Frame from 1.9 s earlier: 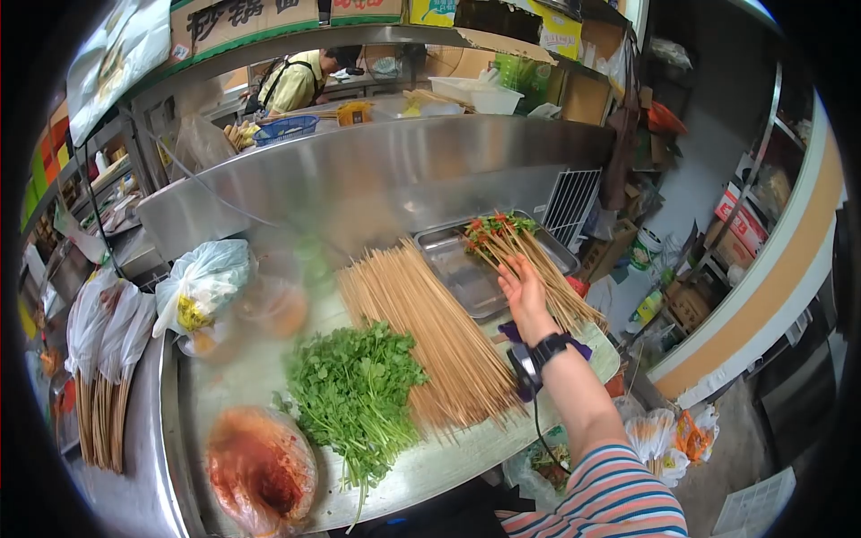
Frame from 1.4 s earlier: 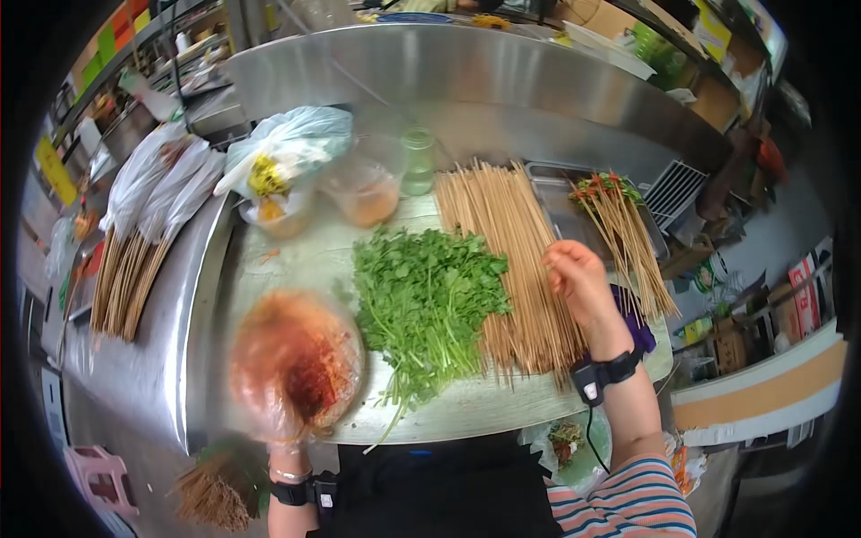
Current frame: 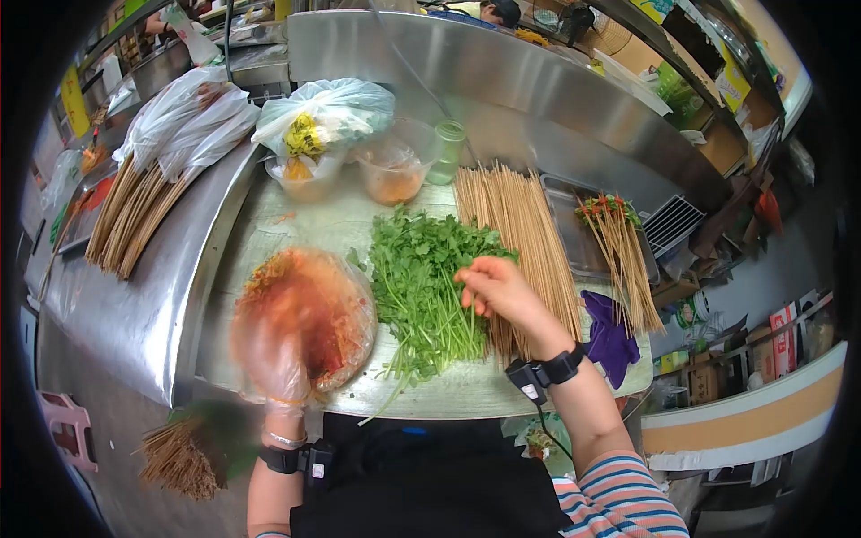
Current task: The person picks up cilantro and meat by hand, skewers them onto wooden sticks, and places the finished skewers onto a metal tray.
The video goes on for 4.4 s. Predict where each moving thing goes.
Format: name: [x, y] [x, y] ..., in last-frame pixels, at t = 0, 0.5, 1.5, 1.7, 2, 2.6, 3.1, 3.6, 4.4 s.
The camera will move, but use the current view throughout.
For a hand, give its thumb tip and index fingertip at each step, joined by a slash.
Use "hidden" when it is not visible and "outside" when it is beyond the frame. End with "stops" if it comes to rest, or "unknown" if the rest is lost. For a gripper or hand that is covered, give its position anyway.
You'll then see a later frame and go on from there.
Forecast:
cilantro sprig: [474, 269] [467, 270] [485, 239] [483, 250] [443, 309] [405, 349] [378, 344] [400, 366] [413, 377]
left hand: [289, 325]/[285, 299] [292, 330]/[289, 304] [293, 326]/[292, 307] [292, 327]/[293, 309] [297, 329]/[296, 308] [395, 366]/[399, 350] [347, 344]/[352, 331] [383, 370]/[381, 359] [276, 350]/[269, 342]
right hand: [463, 274]/[459, 280] [454, 275]/[461, 274] [483, 256]/[473, 256] [479, 268]/[467, 264] [464, 292]/[449, 297] [402, 344]/[402, 328] [411, 360]/[404, 330] [405, 367]/[400, 356] [430, 378]/[430, 371]

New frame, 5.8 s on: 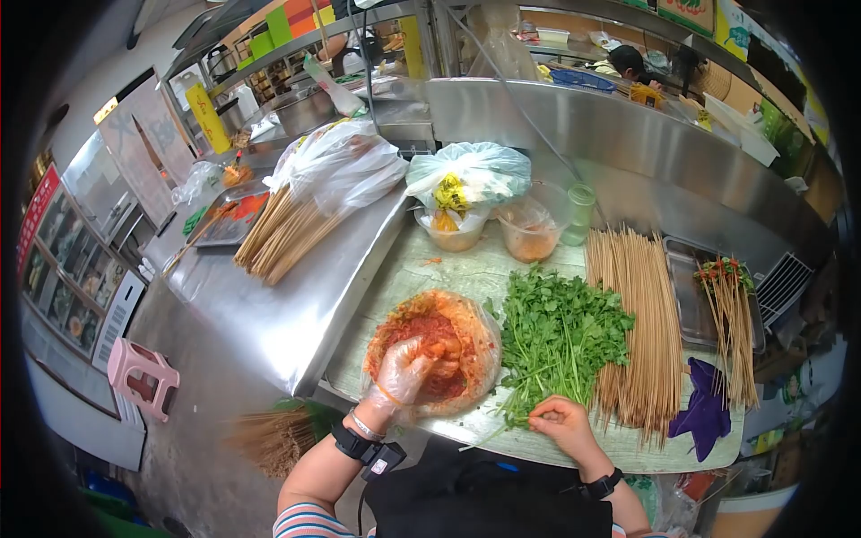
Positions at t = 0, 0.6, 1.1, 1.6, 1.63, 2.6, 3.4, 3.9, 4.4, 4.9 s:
cilantro sprig: [518, 418] [521, 408] [484, 376] [474, 359] [474, 358] [460, 343] [477, 356] [476, 358] [464, 353] [451, 337]
piece of red marinated meat: [437, 352] [435, 356] [466, 376] [464, 360] [464, 360] [450, 353] [465, 364] [465, 365] [457, 359] [448, 347]
pair of wooden skewers: hidden hidden hidden [655, 315] [655, 315] [596, 347] [592, 344] [608, 335] [613, 338] [589, 438]
left hand: [431, 356]/[444, 345] [445, 356]/[453, 352] [461, 380]/[473, 365] [461, 362]/[466, 351] [460, 364]/[466, 353] [445, 358]/[447, 339] [460, 373]/[468, 352] [460, 368]/[469, 353] [444, 356]/[455, 344] [436, 350]/[444, 337]
right hand: [533, 422]/[534, 417] [538, 409]/[540, 402] [481, 380]/[485, 372] [656, 328]/[665, 325] [656, 329]/[663, 327] [549, 368]/[547, 361] [560, 338]/[545, 344] [552, 332]/[537, 341] [572, 336]/[554, 342] [520, 395]/[513, 390]

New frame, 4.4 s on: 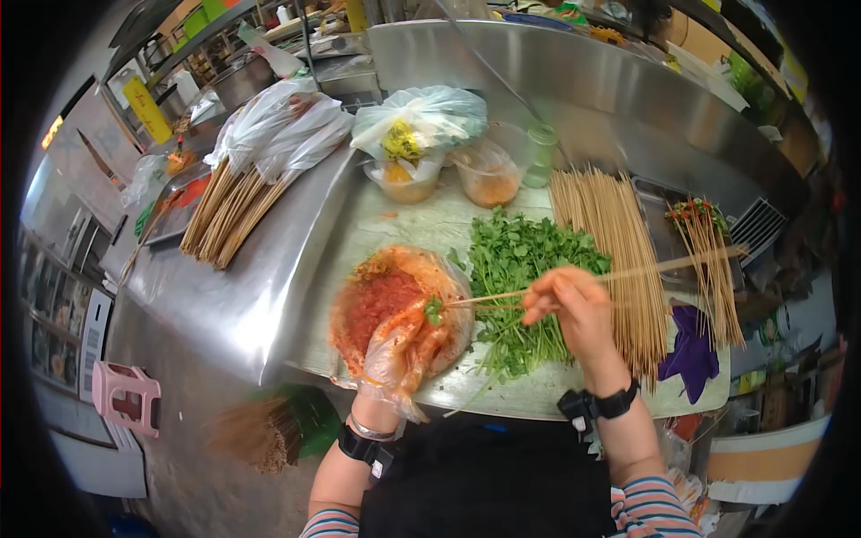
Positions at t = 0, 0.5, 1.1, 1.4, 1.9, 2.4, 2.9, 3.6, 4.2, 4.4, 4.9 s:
cilantro sprig: [433, 311] [417, 295] [419, 298] [413, 297] [388, 287] [708, 183] hidden hidden hidden hidden hidden
piece of red marinated meat: [426, 319] [414, 306] [416, 308] [408, 307] [385, 298] [704, 184] hidden hidden hidden hidden hidden
pair of wooden skewers: [599, 280] [588, 394] [577, 402] [528, 406] [498, 335] [730, 265] hidden hidden hidden hidden hidden
cilantro sprig: hidden hidden hidden hidden hidden hidden hidden [549, 267] [590, 264] [575, 272] [489, 285]
left hand: [412, 318]/[422, 303] [402, 311]/[409, 296] [406, 311]/[413, 296] [404, 314]/[404, 294] [378, 307]/[375, 294] [412, 316]/[402, 282] [401, 310]/[394, 287] [399, 317]/[396, 294] [395, 317]/[396, 298] [396, 316]/[399, 297] [394, 322]/[394, 301]
right hand: [553, 281]/[533, 289] [504, 353]/[494, 348] [477, 357]/[472, 346] [459, 359]/[455, 349] [504, 338]/[493, 334] [736, 256]/[730, 243] [685, 252]/[679, 248] [544, 264]/[547, 268] [600, 253]/[594, 257] [582, 259]/[575, 264] [487, 294]/[503, 291]

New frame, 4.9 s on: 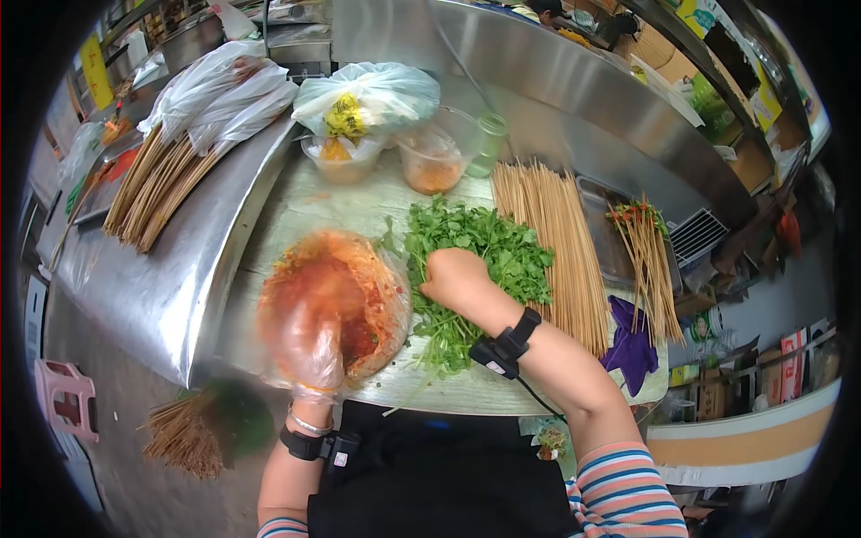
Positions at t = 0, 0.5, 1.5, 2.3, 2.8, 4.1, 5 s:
cilantro sprig: [428, 276] [502, 188] [542, 234] [576, 269] [545, 266] [447, 328] [428, 329]
left hand: [329, 316]/[329, 292] [328, 312]/[329, 291] [330, 317]/[331, 291] [332, 314]/[333, 288] [330, 314]/[331, 290] [435, 339]/[439, 329] [401, 334]/[401, 320]
right hand: [426, 286]/[443, 282] [519, 211]/[519, 213] [553, 243]/[546, 248] [575, 264]/[569, 271] [556, 261]/[550, 241] [465, 324]/[466, 311] [437, 345]/[434, 329]

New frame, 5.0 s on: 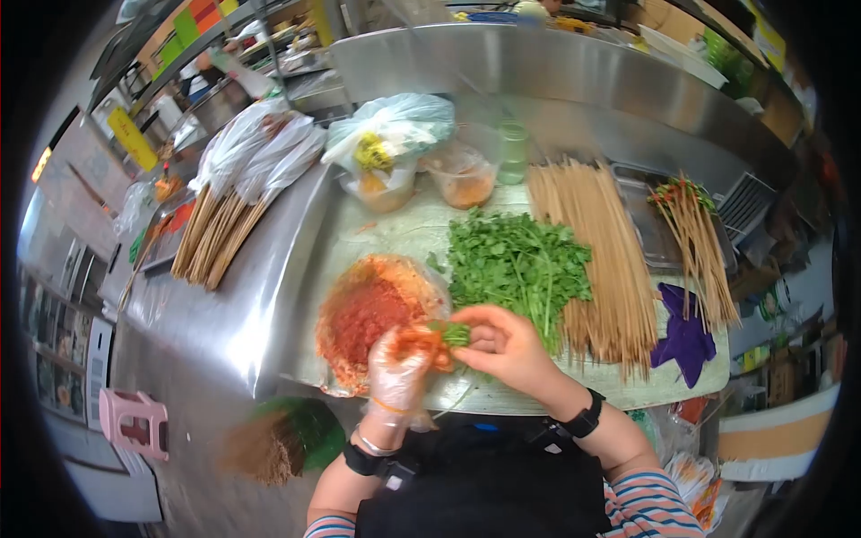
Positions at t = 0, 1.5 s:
cilantro sprig: [455, 334] [487, 384]
left hand: [431, 340]/[433, 328] [372, 350]/[372, 341]
right hand: [462, 347]/[458, 333] [504, 390]/[504, 384]

